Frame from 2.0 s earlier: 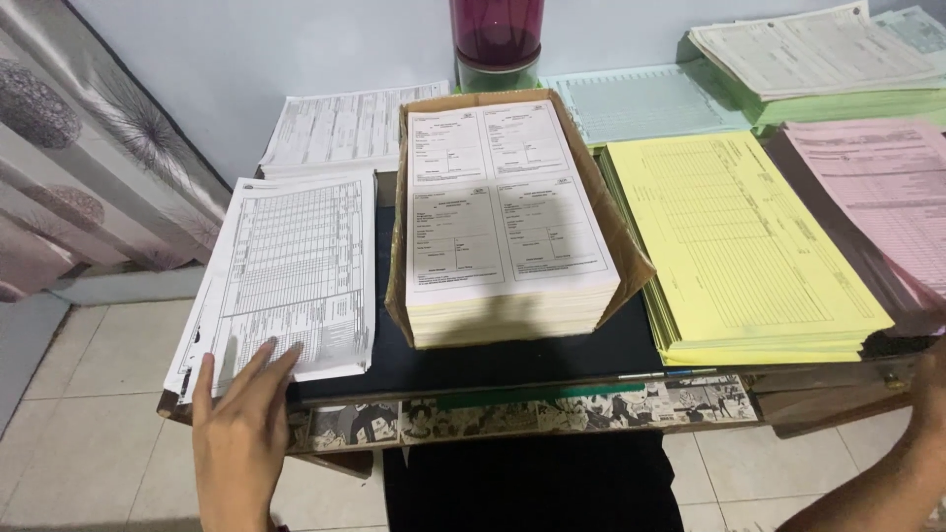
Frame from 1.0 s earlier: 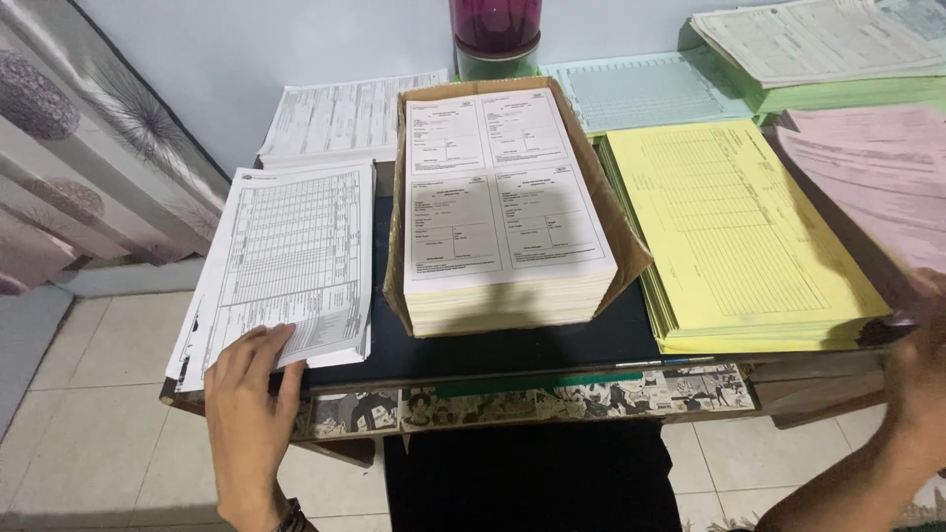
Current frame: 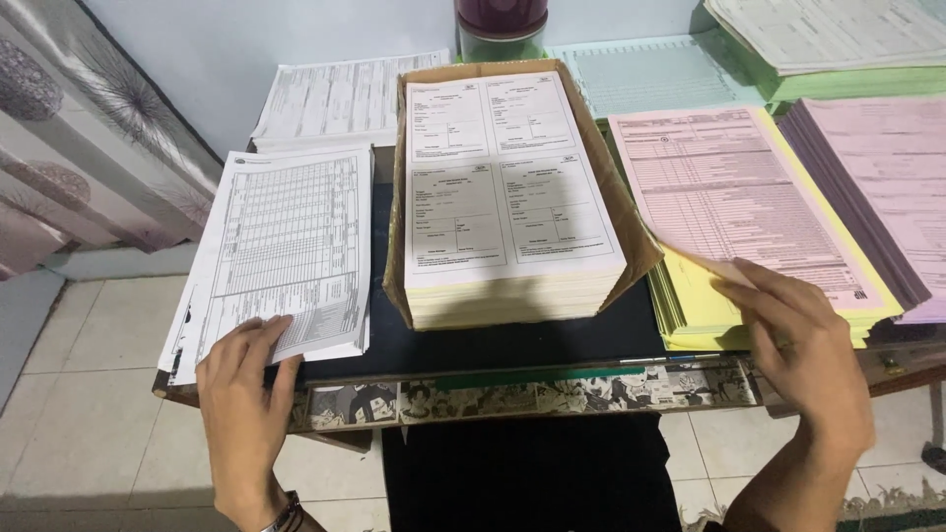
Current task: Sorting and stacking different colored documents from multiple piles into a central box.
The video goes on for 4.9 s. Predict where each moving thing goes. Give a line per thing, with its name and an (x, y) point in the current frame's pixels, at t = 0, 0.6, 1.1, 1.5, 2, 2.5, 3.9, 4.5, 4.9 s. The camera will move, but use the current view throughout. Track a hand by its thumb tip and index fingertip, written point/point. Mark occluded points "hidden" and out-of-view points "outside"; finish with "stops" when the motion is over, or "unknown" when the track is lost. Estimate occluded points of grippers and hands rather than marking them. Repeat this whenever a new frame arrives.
pink checklist form: (732, 204) (743, 206) (735, 217) (736, 220) (733, 223) (729, 200) (725, 206) (726, 217) (718, 141)
yellow table form: (702, 293) (705, 290) (711, 287) (711, 287) (711, 287) (711, 287) (742, 283) (743, 332) (755, 201)
right hand: (747, 316)/(721, 284) (769, 322)/(741, 297) (779, 301)/(767, 309) (754, 318)/(766, 298) (767, 326)/(761, 272) (806, 297)/(793, 268) (826, 327)/(806, 283) (796, 337)/(785, 275) (828, 265)/(837, 278)

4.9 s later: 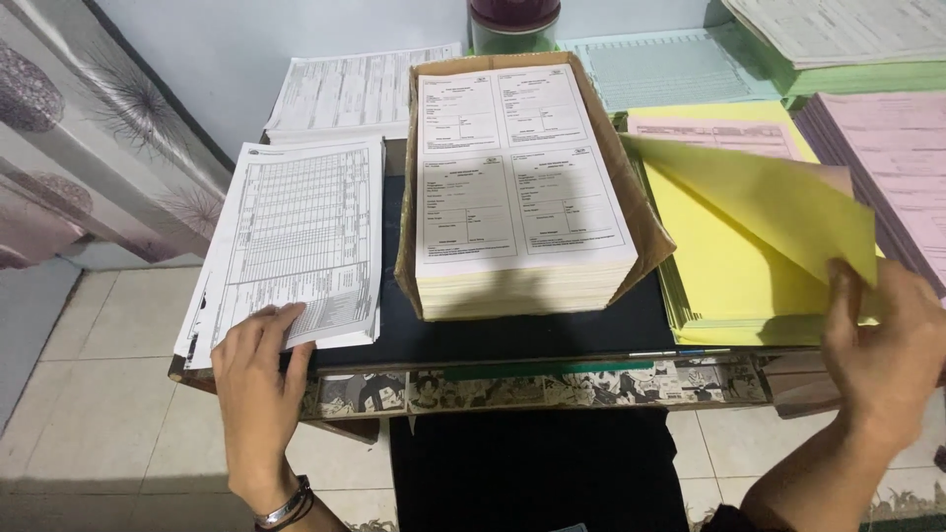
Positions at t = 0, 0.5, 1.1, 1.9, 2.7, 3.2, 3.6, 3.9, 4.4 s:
pink checklist form: (732, 137) (583, 153) (517, 183) (516, 157) hidden hidden hidden hidden hidden
yellow table form: (769, 199) (657, 241) (479, 307) hidden hidden hidden hidden hidden hidden
white dense grid form: (297, 244) (297, 244) (297, 244) (318, 206) (515, 169) (527, 149) stops
left hand: (306, 343)/(299, 307) (308, 344)/(301, 308) (311, 342)/(303, 308) (271, 285)/(261, 254) (576, 300)/(567, 236) (454, 245)/(398, 202) (465, 262)/(407, 214) (448, 266)/(409, 218) (448, 267)/(409, 219)
right hand: (842, 265)/(852, 278) (705, 254)/(668, 216) (526, 322)/(515, 278) (553, 267)/(560, 238) (617, 266)/(615, 236) (633, 252)/(708, 202) (602, 248)/(649, 191) (590, 265)/(639, 209) (590, 264)/(636, 212)

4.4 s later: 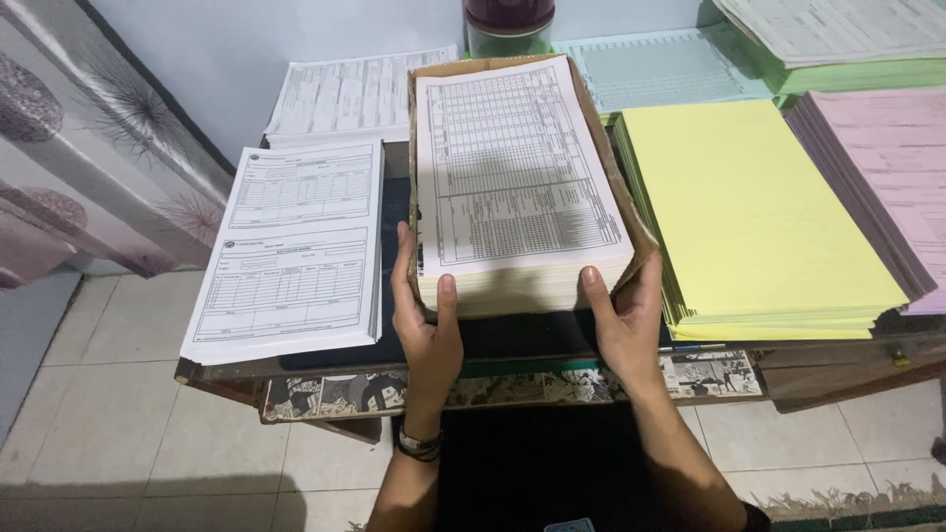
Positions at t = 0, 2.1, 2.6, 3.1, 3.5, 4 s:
left hand: (444, 277)/(405, 231) (409, 435)/(392, 420) unknown
right hand: (582, 271)/(626, 220) (665, 427)/(665, 433) (648, 419)/(646, 421) (640, 408)/(637, 407) (636, 408)/(646, 402) (650, 528)/(618, 498)

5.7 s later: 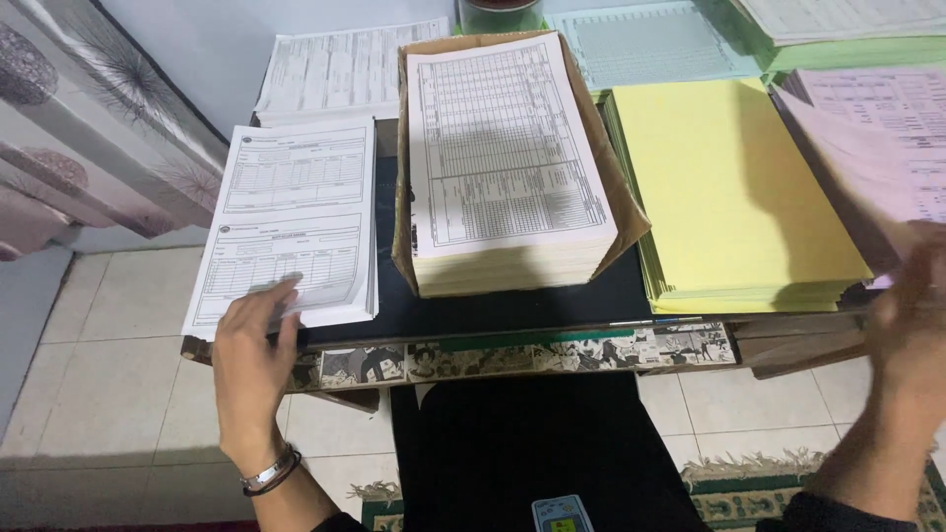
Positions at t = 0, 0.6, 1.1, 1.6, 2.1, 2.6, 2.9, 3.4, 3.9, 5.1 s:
pink sectioned form: (872, 170) (733, 174) (737, 176) (730, 192) (717, 190) (716, 165) (706, 120) (518, 123) (496, 144) (537, 133)
plain yellow sheet: (724, 180) (724, 180) (724, 180) (697, 269) (692, 301) (725, 222) (757, 172) (687, 194) (609, 218) hidden
white two-table form with round logos: (288, 219) (295, 224) (292, 222) (283, 223) (283, 225) (284, 223) (284, 222) (282, 224) (285, 223) (400, 106)
left hand: (292, 315)/(293, 278) (297, 319)/(297, 283) (296, 317)/(297, 287) (294, 318)/(295, 285) (294, 317)/(297, 287) (293, 316)/(295, 284) (291, 314)/(295, 283) (293, 315)/(295, 283) (294, 317)/(296, 282) (424, 194)/(441, 187)
right hand: (919, 251)/(918, 237) (762, 277)/(747, 264) (717, 300)/(707, 273) (729, 289)/(718, 276) (729, 306)/(740, 226) (808, 281)/(791, 236) (822, 225)/(836, 256) (663, 226)/(602, 180) (491, 263)/(484, 213) unknown

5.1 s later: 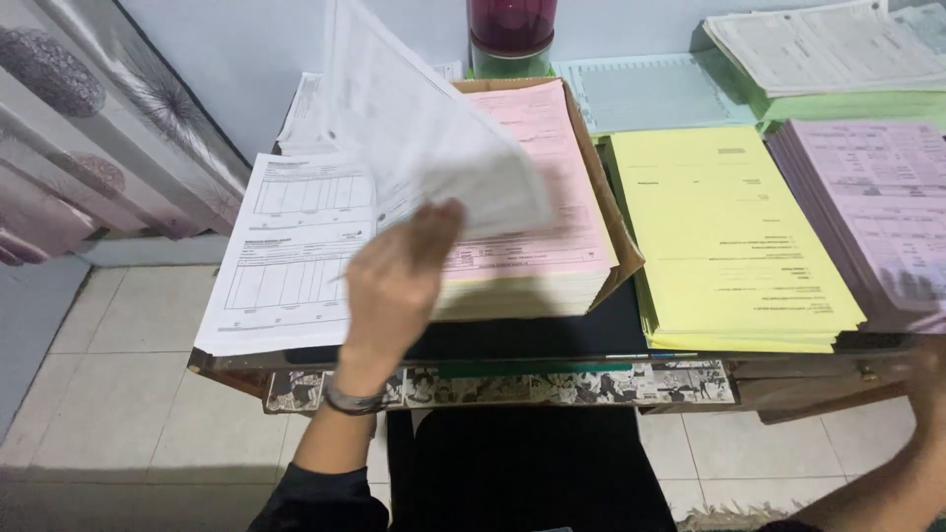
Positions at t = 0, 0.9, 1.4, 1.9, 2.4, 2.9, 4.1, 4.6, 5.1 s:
white two-table form with round logos: (421, 140) (511, 173) stops
pale pink two-part form: (884, 207) hidden hidden (775, 222) (630, 223) (656, 222) (731, 209) (668, 196) (542, 147)
yellow sheet with sparse text: (724, 229) (724, 229) (724, 229) (724, 229) (724, 229) (724, 229) (709, 285) (740, 251) (620, 265)
white two-table form with wide columns: (288, 248) (288, 248) (288, 248) (288, 248) (287, 245) (299, 241) (310, 240) stops
left hand: (439, 222)/(456, 216) (546, 266)/(525, 242) (411, 289)/(403, 266) (312, 345)/(319, 317) (302, 336)/(300, 324) (324, 336)/(318, 304) (323, 338)/(323, 301) stops

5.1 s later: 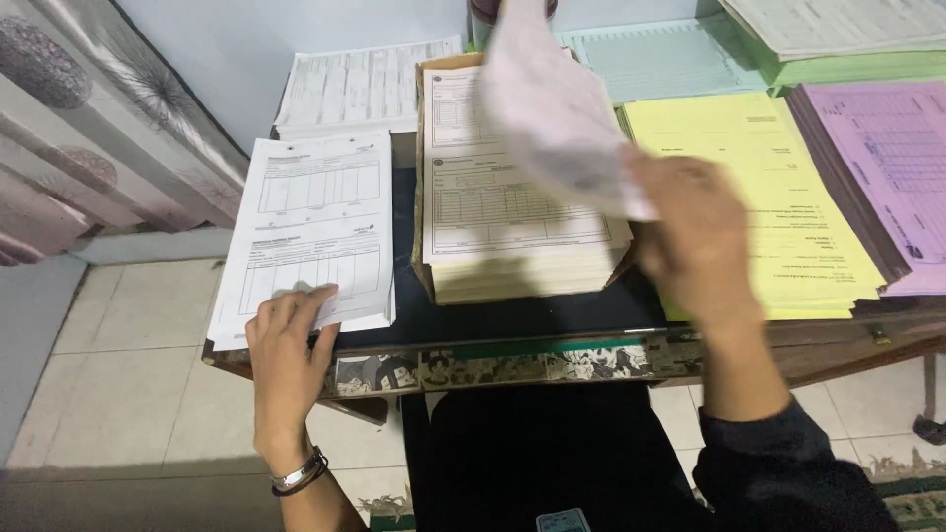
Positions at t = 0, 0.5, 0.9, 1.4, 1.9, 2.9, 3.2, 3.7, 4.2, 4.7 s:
pale pink two-part form: (554, 118) (504, 151) hidden hidden hidden hidden hidden hidden hidden hidden
yellow sheet with sparse text: (630, 241) (493, 263) hidden hidden hidden hidden hidden hidden hidden hidden
white two-table form with wide columns: (310, 229) (304, 201) (500, 142) (513, 140) stops
left hand: (332, 323)/(334, 288) (305, 265)/(309, 233) (518, 225)/(536, 200) (456, 243)/(356, 207) (452, 244)/(417, 197) (442, 257)/(415, 207) (440, 252)/(414, 205) (445, 257)/(443, 224) (435, 257)/(431, 226) (439, 261)/(412, 220)
right hand: (674, 209)/(629, 155) (524, 264)/(520, 229) (598, 235)/(627, 195) (624, 235)/(698, 185) (594, 221)/(633, 175) (615, 225)/(633, 184) (610, 224)/(636, 182) (606, 239)/(603, 212) (608, 237)/(619, 209) (599, 237)/(669, 196)

